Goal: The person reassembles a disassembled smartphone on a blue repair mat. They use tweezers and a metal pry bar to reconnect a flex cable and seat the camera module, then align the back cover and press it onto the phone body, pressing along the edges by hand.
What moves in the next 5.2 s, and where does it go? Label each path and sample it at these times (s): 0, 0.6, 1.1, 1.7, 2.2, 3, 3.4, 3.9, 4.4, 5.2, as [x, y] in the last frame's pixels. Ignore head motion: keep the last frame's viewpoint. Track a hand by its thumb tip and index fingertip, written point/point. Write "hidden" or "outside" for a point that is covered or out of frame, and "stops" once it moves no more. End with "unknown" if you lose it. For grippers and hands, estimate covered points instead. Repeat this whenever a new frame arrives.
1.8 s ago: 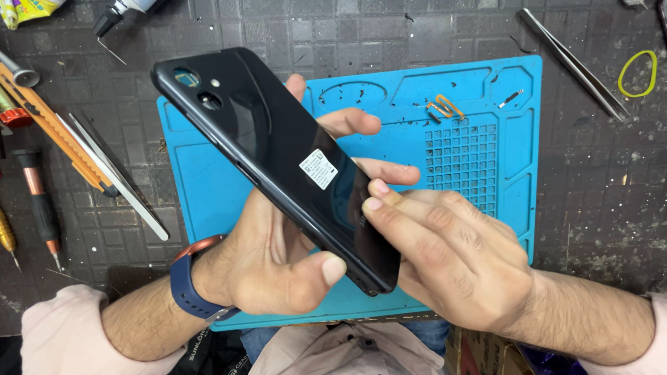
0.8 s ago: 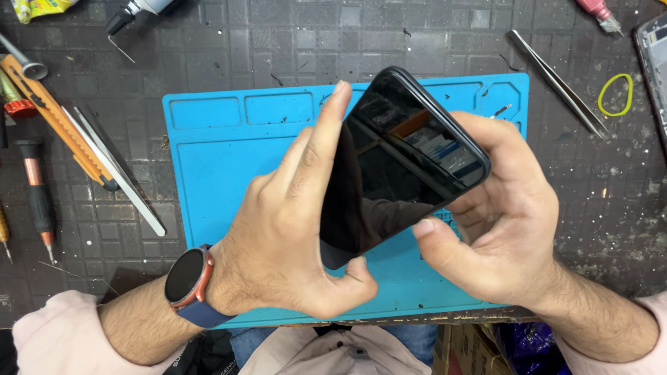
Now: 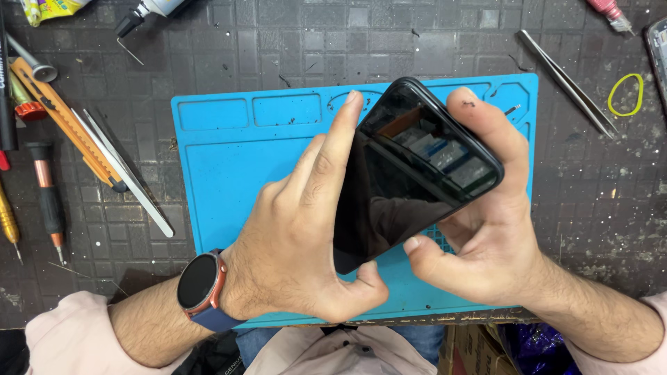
smartphone body: [409, 172] [409, 172] [408, 175] [407, 178] [404, 182] [389, 181] [402, 203] [389, 189] [317, 190] [313, 140]
black phone back cover: [456, 122] [454, 121] [459, 127] [458, 132] [462, 134] [458, 162] [430, 164] [391, 181] [314, 164] [319, 136]
left hand: [369, 259]/[347, 85] [367, 259]/[353, 97] [359, 257]/[360, 93] [349, 255]/[356, 106] [338, 254]/[366, 107] [326, 229]/[363, 100] [328, 223]/[387, 126] [367, 181]/[355, 167] [365, 230]/[289, 74] [356, 175]/[277, 65]
right hand: [416, 240]/[469, 102] [430, 228]/[477, 125] [464, 208]/[484, 132] [485, 196]/[487, 140] [495, 196]/[492, 141] [483, 214]/[460, 129] [496, 224]/[451, 161] [433, 243]/[451, 207] [395, 268]/[408, 217] [403, 227]/[388, 185]

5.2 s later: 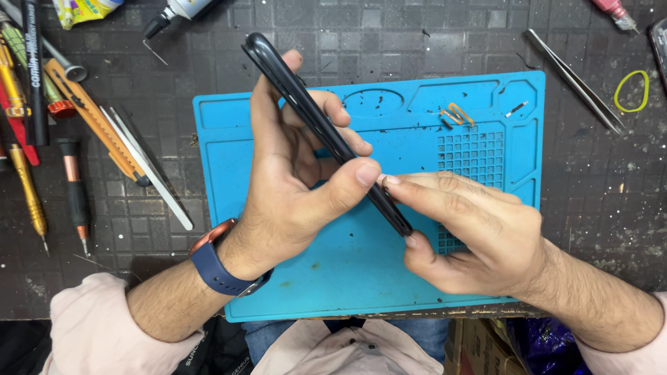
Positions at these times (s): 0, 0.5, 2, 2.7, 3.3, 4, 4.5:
smartphone body: [325, 138] [328, 144] [321, 146] [319, 146] [305, 152] [395, 223] [396, 220]
black phone back cover: [331, 133] [335, 140] [327, 141] [326, 141] [308, 141] [407, 207] [406, 203]
left hand: [367, 171]/[291, 66] [391, 203]/[295, 55] [347, 215]/[296, 59] [352, 211]/[297, 62] [339, 216]/[282, 58] [373, 173]/[405, 145] [367, 165]/[408, 149]
right hand: [412, 222]/[399, 180] [407, 225]/[402, 192] [390, 240]/[388, 202] [396, 233]/[397, 201] [381, 239]/[376, 198] [458, 249]/[447, 184] [432, 249]/[436, 202]

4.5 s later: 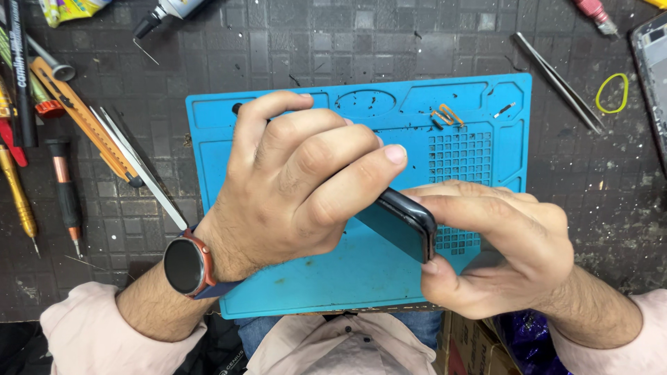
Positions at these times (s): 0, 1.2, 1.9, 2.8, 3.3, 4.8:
smartphone body: [388, 219] [393, 227] [328, 215] [345, 156] [357, 192] [344, 194]
black phone back cover: [398, 202] [414, 217] [335, 185] [354, 150] [363, 181] [331, 136]
left hand: [360, 164]/[399, 151] [382, 177]/[411, 176] [364, 164]/[190, 118] [335, 144]/[329, 71] [364, 173]/[362, 92] [329, 187]/[331, 78]
right hand: [422, 246]/[427, 200] [439, 246]/[427, 191] [400, 245]/[405, 251] [482, 154]/[497, 136] [516, 103]/[521, 89] [468, 145]/[462, 140]

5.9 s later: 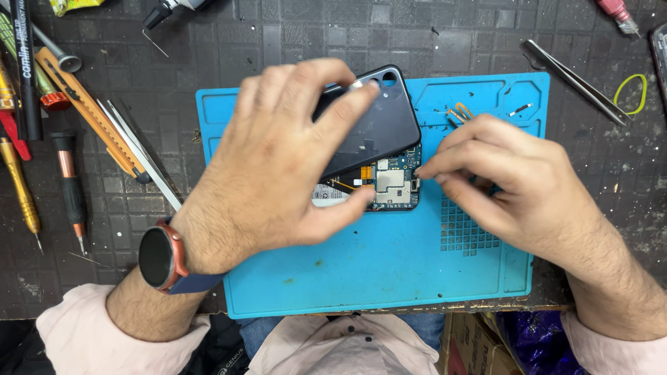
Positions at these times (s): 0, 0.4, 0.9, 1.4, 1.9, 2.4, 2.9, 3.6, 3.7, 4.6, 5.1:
smartphone body: [349, 185] [353, 187] [354, 187] [354, 188] [349, 188] [354, 180] [354, 180] [357, 182] [361, 184] [383, 192] [377, 192]
black phone back cover: [349, 135] [344, 128] [344, 127] [343, 123] [349, 131] [339, 130] [251, 54] stops
left hand: [360, 192]/[363, 86] [375, 216]/[382, 113] [378, 216]/[383, 112] [378, 214]/[383, 111] [369, 215]/[361, 88] [363, 194]/[337, 58] [359, 196]/[354, 105] [381, 217]/[368, 131] [390, 218]/[377, 134] [398, 221]/[407, 132] [392, 227]/[413, 138]
right hand: [442, 181]/[431, 171] [433, 197]/[434, 181] [431, 194]/[432, 177] [467, 208]/[427, 192] [452, 193]/[428, 177] [454, 197]/[426, 183] [432, 187]/[431, 140] [442, 209]/[428, 177] [437, 208]/[425, 196] [449, 178]/[433, 178] [446, 168]/[456, 189]

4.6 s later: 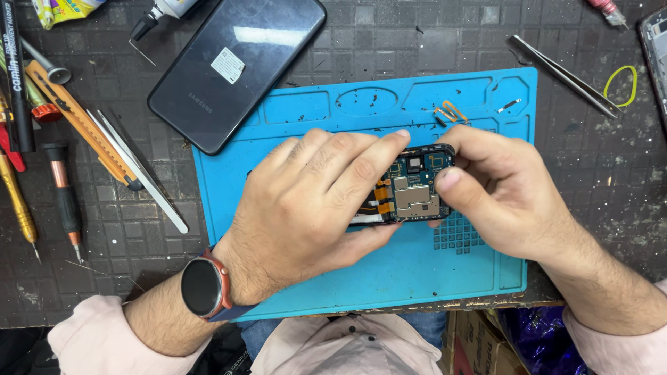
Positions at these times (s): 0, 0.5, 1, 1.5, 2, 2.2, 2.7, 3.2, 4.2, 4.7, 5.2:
smartphone body: [375, 193] [370, 192] [368, 193] [366, 191] [365, 192] [364, 196] [368, 200] [365, 191] [345, 196] stops
black phone back cover: [238, 63] [238, 63] [238, 63] [238, 63] [238, 63] [238, 63] [238, 63] [238, 63] [262, 34] [228, 21] [332, 98]
orange flex cable: [451, 112] [451, 112] [451, 112] [451, 112] [451, 112] [451, 112] [451, 112] [451, 112] [434, 109] [425, 107] [422, 114]
left hand: [392, 221]/[395, 132] [386, 227]/[401, 138] [379, 235]/[389, 137] [376, 236]/[391, 139] [378, 229]/[399, 130] [375, 228]/[395, 140] [380, 229]/[397, 141] [388, 242]/[395, 145] [267, 74]/[228, 10] [210, 62]/[218, 9] [280, 113]/[287, 57]
right hand: [442, 177]/[427, 176] [439, 166]/[450, 187] [528, 76]/[527, 70] [512, 100]/[522, 87] [526, 93]/[541, 85] [549, 90]/[556, 98] [544, 32]/[551, 74] [465, 112]/[476, 87] [426, 70]/[414, 63] [428, 110]/[423, 99] [418, 131]/[404, 127]

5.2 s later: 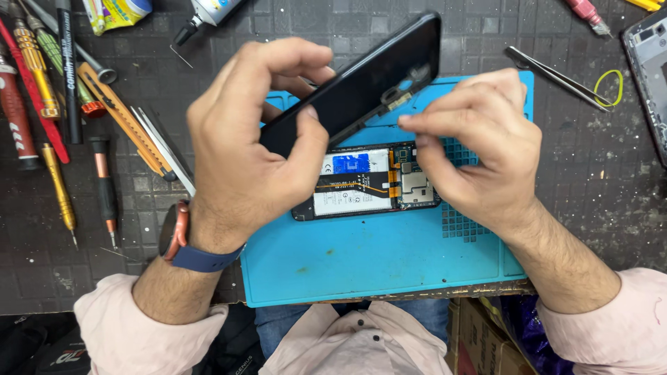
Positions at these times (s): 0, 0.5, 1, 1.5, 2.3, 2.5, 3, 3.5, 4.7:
black phone back cover: [352, 96] [358, 112] [362, 119] [365, 117] [366, 116] [367, 114] [371, 116] [371, 126] [373, 130]
orange flex cable: [431, 112] [428, 118] [423, 129] [404, 146] [394, 151] [390, 157] [395, 156] [391, 167] [397, 179]
left hand: [302, 111]/[313, 59] [324, 105]/[328, 65] [331, 110]/[333, 62] [332, 109]/[332, 60] [342, 104]/[340, 54] [334, 115]/[328, 69] [341, 113]/[337, 66] [338, 111]/[318, 51] [332, 111]/[311, 45]
right hand: [426, 130]/[414, 126] [436, 126]/[432, 115] [435, 124]/[436, 122] [412, 148]/[427, 134] [404, 148]/[405, 138] [401, 151]/[405, 140] [395, 155]/[410, 144] [397, 176]/[405, 152] [406, 175]/[406, 165]

